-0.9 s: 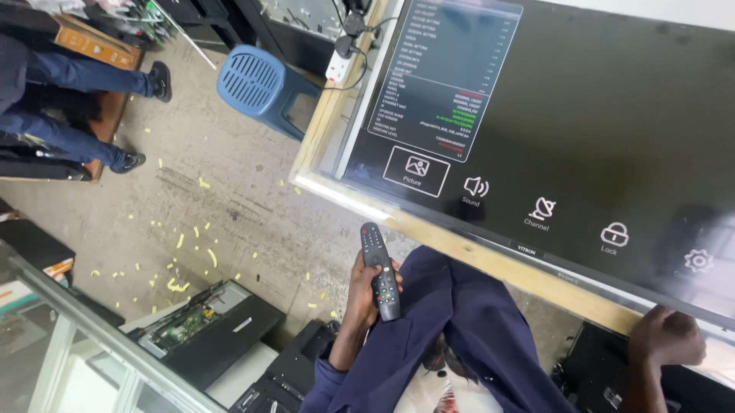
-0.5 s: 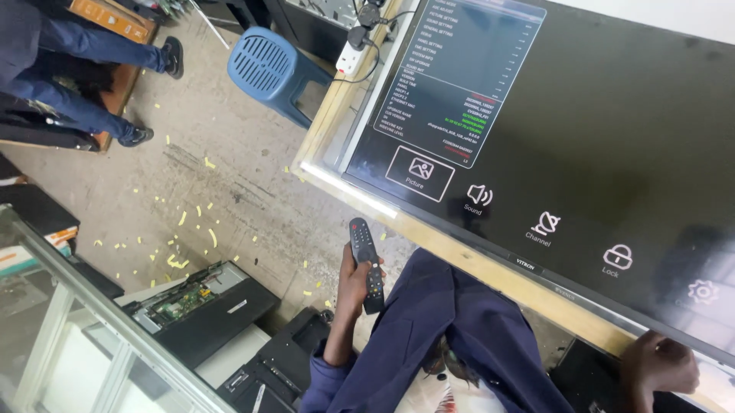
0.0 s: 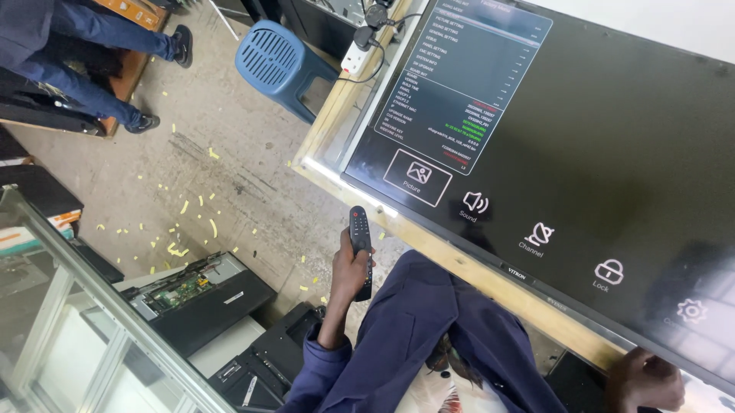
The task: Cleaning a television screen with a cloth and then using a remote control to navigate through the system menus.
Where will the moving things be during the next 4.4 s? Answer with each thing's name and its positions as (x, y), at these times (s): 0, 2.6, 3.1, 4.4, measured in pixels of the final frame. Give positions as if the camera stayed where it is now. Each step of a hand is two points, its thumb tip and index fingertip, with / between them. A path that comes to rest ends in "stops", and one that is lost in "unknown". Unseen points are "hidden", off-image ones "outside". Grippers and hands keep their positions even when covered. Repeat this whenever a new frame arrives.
black remote control: (361, 252) (361, 265) stops
left hand: (362, 253)/(361, 228) (364, 258)/(362, 239) (362, 259)/(362, 241) (361, 272)/(364, 249)
right hand: (657, 353)/(643, 364) (558, 408)/(558, 406) (539, 370)/(539, 367) (462, 343)/(441, 343)

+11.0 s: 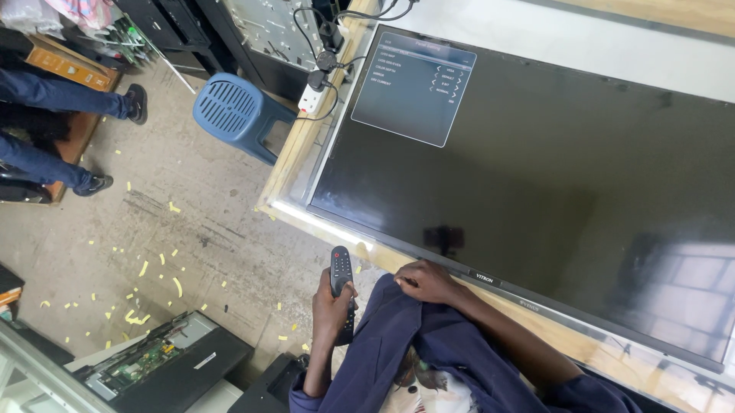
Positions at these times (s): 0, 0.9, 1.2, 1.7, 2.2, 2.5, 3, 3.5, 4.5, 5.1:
black remote control: (342, 295) (341, 294) (341, 294) (340, 293) (340, 293) (341, 293) (341, 293) (343, 293) (343, 292) (334, 279)
left hand: (348, 283)/(346, 274) (347, 283)/(345, 274) (347, 282)/(343, 271) (345, 282)/(343, 273) (345, 281)/(343, 270) (334, 286)/(344, 270) (335, 282)/(343, 269) (336, 282)/(344, 269) (337, 282)/(346, 269) (320, 265)/(333, 249)

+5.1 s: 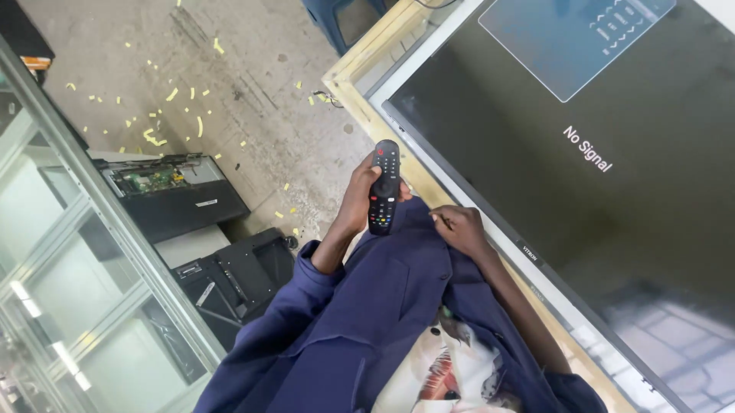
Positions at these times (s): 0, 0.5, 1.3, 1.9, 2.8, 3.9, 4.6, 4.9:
black remote control: (385, 187) (384, 203) (361, 220) (344, 212) (361, 215) (369, 221) (374, 216) (376, 215)
left hand: (379, 167)/(396, 156) (388, 174)/(405, 187) (373, 188)/(380, 206) (343, 180)/(357, 194) (362, 181)/(376, 198) (374, 191)/(386, 207) (372, 194)/(389, 206) (377, 196)/(397, 194)

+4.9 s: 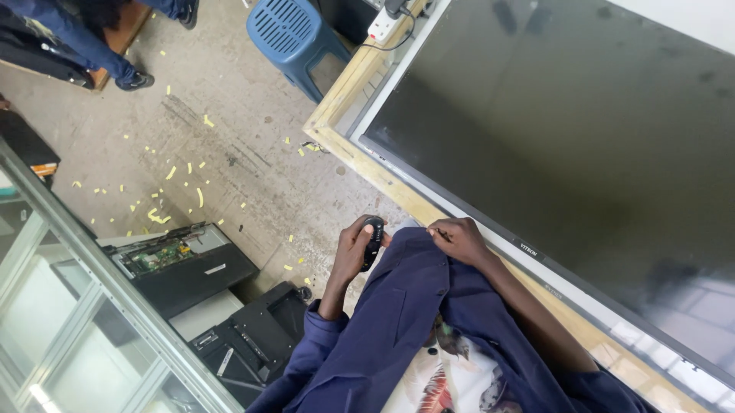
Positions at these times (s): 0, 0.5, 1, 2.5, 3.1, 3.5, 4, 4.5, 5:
left hand: (368, 224)/(386, 218) (365, 216)/(380, 222) (369, 216)/(384, 222) (359, 214)/(375, 220) stops

